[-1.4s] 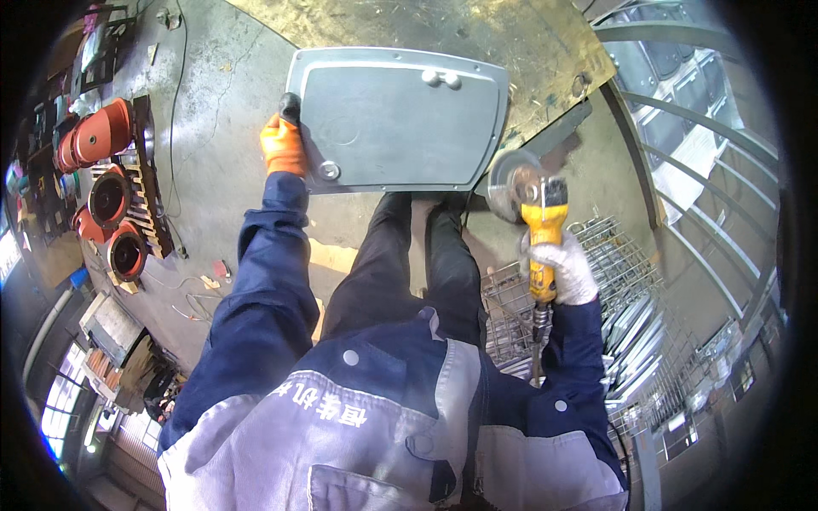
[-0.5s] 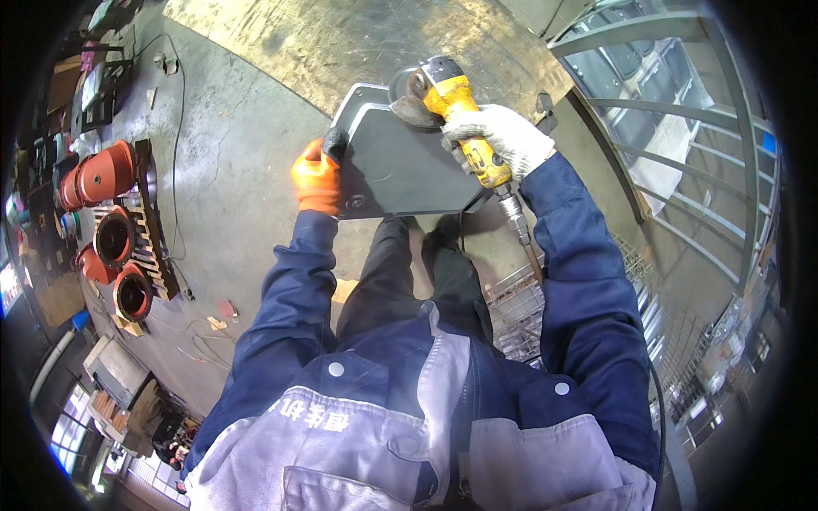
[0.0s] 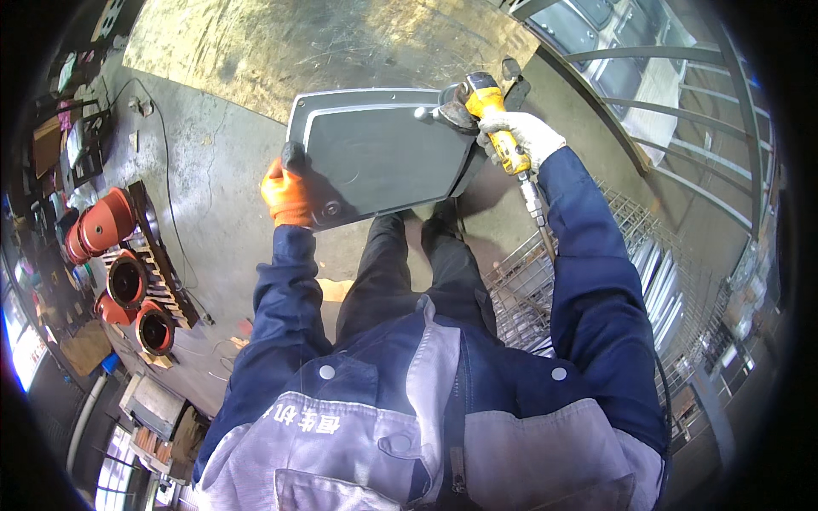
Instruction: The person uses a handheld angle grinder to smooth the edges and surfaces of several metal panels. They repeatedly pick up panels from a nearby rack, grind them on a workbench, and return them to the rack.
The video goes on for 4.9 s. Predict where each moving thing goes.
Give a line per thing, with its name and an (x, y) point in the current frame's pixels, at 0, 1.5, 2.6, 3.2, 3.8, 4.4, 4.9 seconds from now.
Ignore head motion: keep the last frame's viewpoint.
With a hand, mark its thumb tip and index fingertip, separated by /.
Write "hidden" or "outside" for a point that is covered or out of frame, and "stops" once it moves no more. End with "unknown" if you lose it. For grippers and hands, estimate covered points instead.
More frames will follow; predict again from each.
yellow angle grinder: (488, 112) (549, 222) (474, 145) (421, 123) (395, 128) (431, 206) (301, 131)
gray metal panel: (381, 153) (381, 134) (336, 174) (338, 184) (346, 192) (343, 183) (328, 165)
left hand: (289, 153)/(299, 159) (383, 209)/(386, 215) (253, 198)/(272, 210) (257, 198)/(273, 209) (267, 214)/(276, 220) (268, 213)/(276, 222) (258, 196)/(264, 198)
right hand: (483, 123)/(481, 128) (546, 240)/(538, 241) (465, 169)/(464, 167) (411, 137)/(416, 143) (388, 142)/(393, 151) (425, 222)/(431, 224) (298, 157)/(310, 154)

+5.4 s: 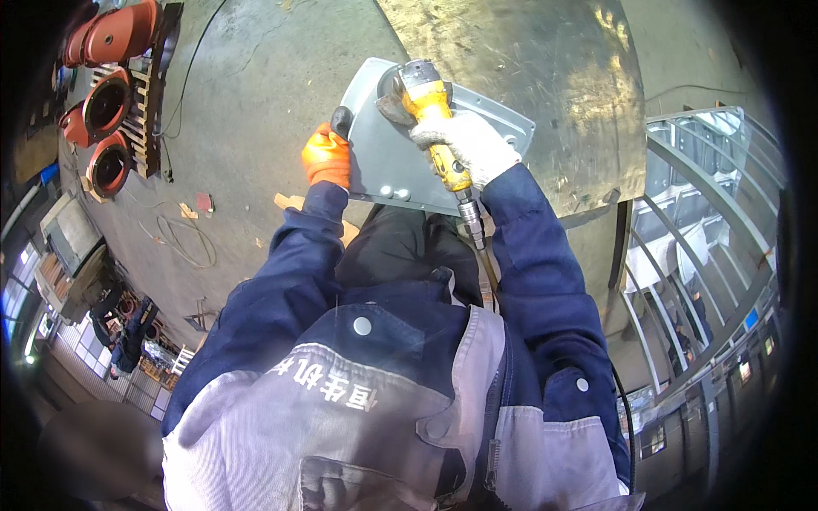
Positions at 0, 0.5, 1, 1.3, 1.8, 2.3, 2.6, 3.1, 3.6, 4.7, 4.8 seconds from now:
yellow angle grinder: (431, 112) (489, 144) (552, 184) (531, 191) (482, 189) (434, 264) (520, 242) (556, 201) (561, 171) (517, 288) (531, 263)
gray metal panel: (415, 141) (427, 141) (438, 142) (442, 157) (438, 171) (455, 160) (431, 128) (414, 127) (404, 134) (418, 130) (420, 131)
left hand: (335, 128)/(337, 131) (335, 121)/(336, 126) (334, 119)/(339, 122) (355, 109)/(372, 128) (358, 106)/(385, 125) (354, 90)/(376, 116) (346, 72)/(332, 92) (326, 80)/(323, 97) (309, 86)/(308, 97) (338, 65)/(337, 93) (341, 68)/(338, 96)
right hand: (412, 134)/(421, 141) (475, 157)/(473, 163) (540, 193)/(533, 193) (519, 219)/(508, 204) (464, 217)/(462, 207) (424, 294)/(429, 275) (506, 255)/(505, 250) (547, 208)/(537, 206) (560, 175)/(548, 171) (508, 304)/(497, 298) (523, 280)/(510, 273)

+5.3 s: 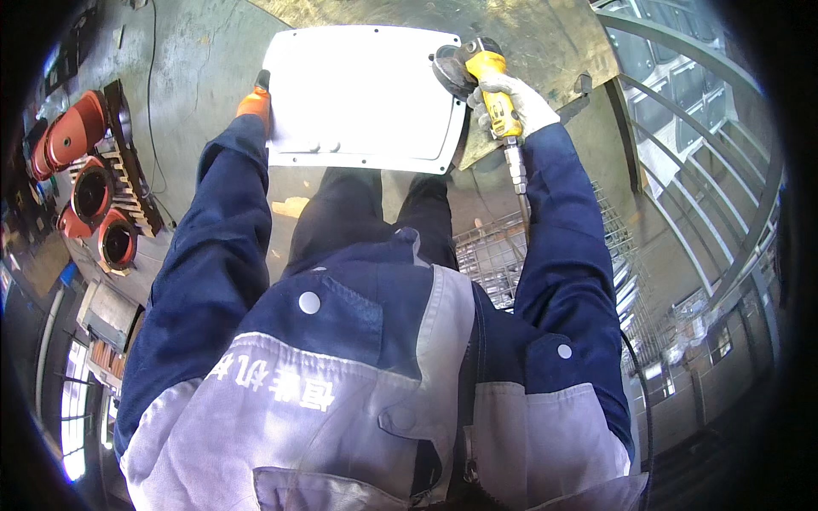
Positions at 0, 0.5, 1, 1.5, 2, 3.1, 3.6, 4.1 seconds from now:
yellow angle grinder: (488, 77) (482, 143) (496, 224) (585, 261) (548, 285) (470, 317) (406, 354) (403, 374)
gray metal panel: (366, 97) (366, 96) (374, 99) (393, 127) outside outside stops
left hand: (261, 76)/(269, 97) (262, 77)/(272, 93) (267, 76)/(279, 89) (285, 76)/(310, 77) outside (362, 81)/(351, 84) (442, 118)/(429, 106) (502, 234)/(491, 217)
right hand: (485, 84)/(478, 86) (480, 158)/(473, 160) (498, 250)/(484, 245) (579, 272)/(570, 266) (525, 298)/(520, 291) (471, 304)/(468, 302) (381, 350)/(378, 351) (388, 372)/(390, 367)

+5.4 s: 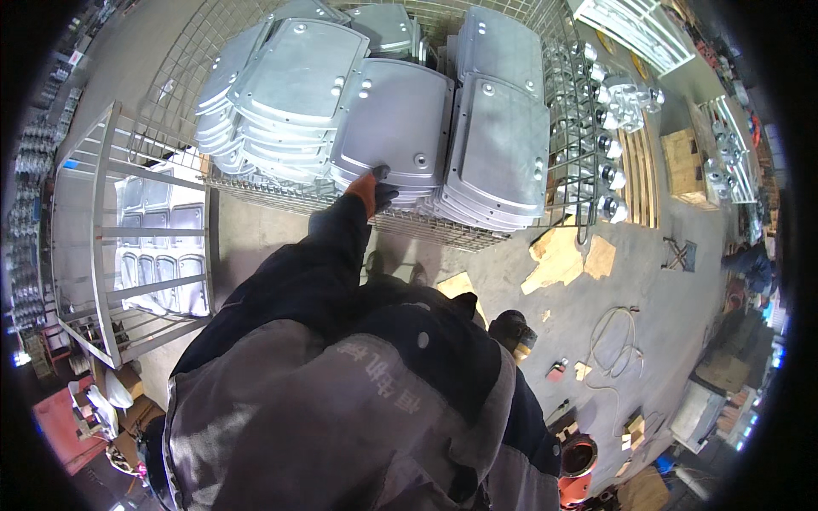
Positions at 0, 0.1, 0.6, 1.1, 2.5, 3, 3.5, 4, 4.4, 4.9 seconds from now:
yellow angle grinder: (516, 340) (519, 335) (539, 305) (479, 241) (254, 350) (227, 338) (236, 345) (230, 343) (240, 344) (240, 370)
gray metal panel: (394, 118) (392, 116) (373, 103) (256, 295) (256, 411) (256, 409) (282, 404) (259, 395) (261, 380) (261, 380)
left hand: (381, 166)/(387, 168) (378, 160)/(387, 158) (321, 111)/(325, 111) (204, 335)/(208, 325) (244, 426)/(244, 428) (248, 434)/(249, 429) (280, 439)/(284, 433) (282, 425)/(289, 417) (315, 405)/(325, 400) (337, 415)/(346, 409)
right hand: (505, 337)/(498, 334) (509, 332)/(501, 329) (531, 295)/(519, 288) (484, 272)/(473, 270) (267, 366)/(268, 357) (236, 350)/(241, 344) (244, 356)/(250, 349) (239, 354)/(242, 347) (250, 353)/(251, 346) (249, 375)/(249, 370)

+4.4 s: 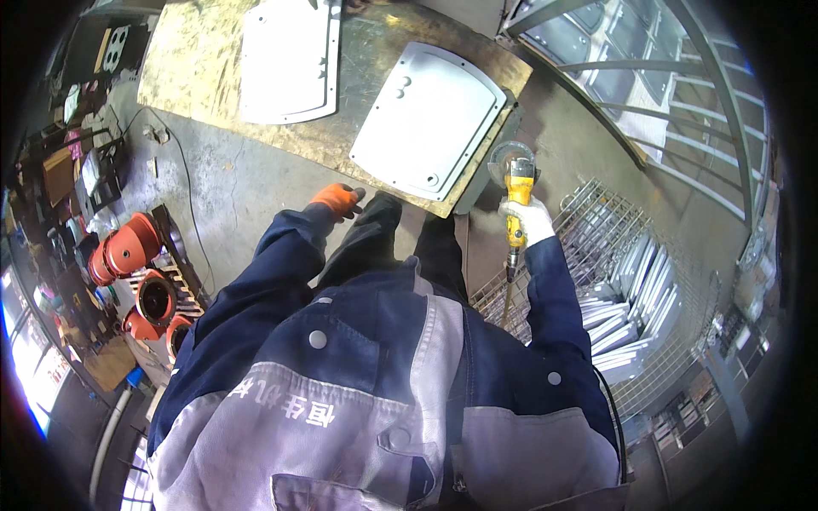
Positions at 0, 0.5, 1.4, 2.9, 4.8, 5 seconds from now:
yellow angle grinder: (519, 192) (478, 138) (398, 151) (364, 188) (486, 155) (477, 168)
left hand: (360, 189)/(360, 199) (333, 210)/(336, 216) (396, 177)/(411, 187) (365, 211)/(391, 209) (487, 196)/(477, 192) (477, 206)/(469, 206)
right hand: (502, 204)/(506, 201) (467, 155)/(469, 150) (387, 168)/(392, 170) (359, 207)/(374, 203) (476, 164)/(471, 167) (468, 179)/(464, 181)

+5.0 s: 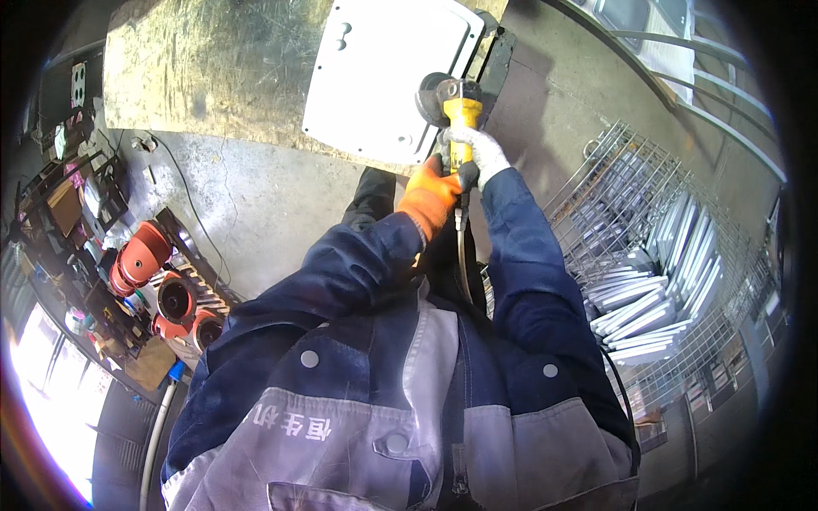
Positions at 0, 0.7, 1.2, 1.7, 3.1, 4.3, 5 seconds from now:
yellow angle grinder: (460, 118) (445, 189) (399, 5) outside (555, 204) (563, 230) (453, 214)
gray metal panel: (390, 77) (390, 77) (390, 77) (390, 77) (390, 77) (346, 109) (283, 102)
left hand: (464, 167)/(457, 166) (457, 239)/(452, 236) (430, 43)/(431, 50) (449, 24)/(455, 42) (357, 121)/(311, 108) (252, 137)/(288, 118) (193, 116)/(205, 113)
right hand: (449, 132)/(446, 135) (434, 207)/(436, 203) (388, 17)/(395, 16) (408, 6)/(414, 11) (549, 219)/(541, 220) (546, 254)/(540, 243) (444, 265)/(441, 243)

